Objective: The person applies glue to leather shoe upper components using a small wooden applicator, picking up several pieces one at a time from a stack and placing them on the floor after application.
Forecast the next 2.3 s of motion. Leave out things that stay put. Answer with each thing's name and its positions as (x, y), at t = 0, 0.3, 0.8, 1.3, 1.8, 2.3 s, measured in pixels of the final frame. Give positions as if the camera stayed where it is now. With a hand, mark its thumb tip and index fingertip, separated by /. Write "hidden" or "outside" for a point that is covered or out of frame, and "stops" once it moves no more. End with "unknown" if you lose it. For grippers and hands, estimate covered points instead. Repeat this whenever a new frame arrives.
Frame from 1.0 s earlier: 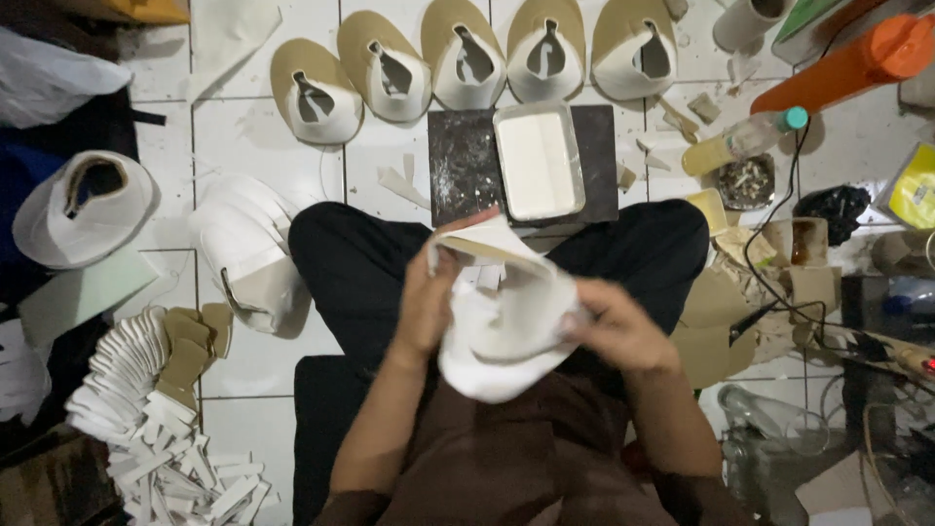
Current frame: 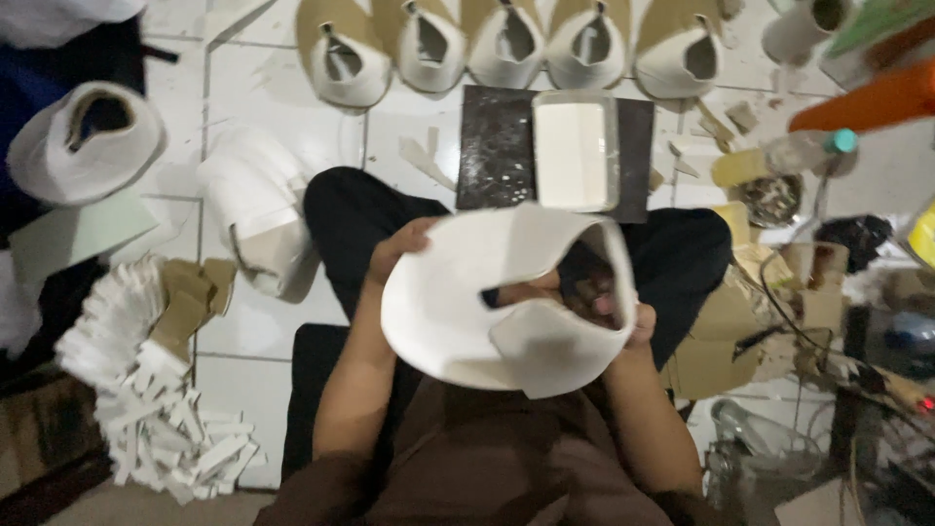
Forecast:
white shoe upper: (507, 300) (519, 259) (251, 241) (260, 222) (251, 251) (242, 206)
left hand: (426, 242)/(457, 234) (429, 246)/(451, 245) (186, 224)/(186, 224) (276, 192)/(204, 178) (274, 221)/(197, 195) (241, 153)/(221, 128)
right hand: (658, 297)/(633, 271) (593, 293)/(569, 261) (399, 313)/(380, 284) (512, 247)/(491, 248) (575, 43)/(579, 31) outside

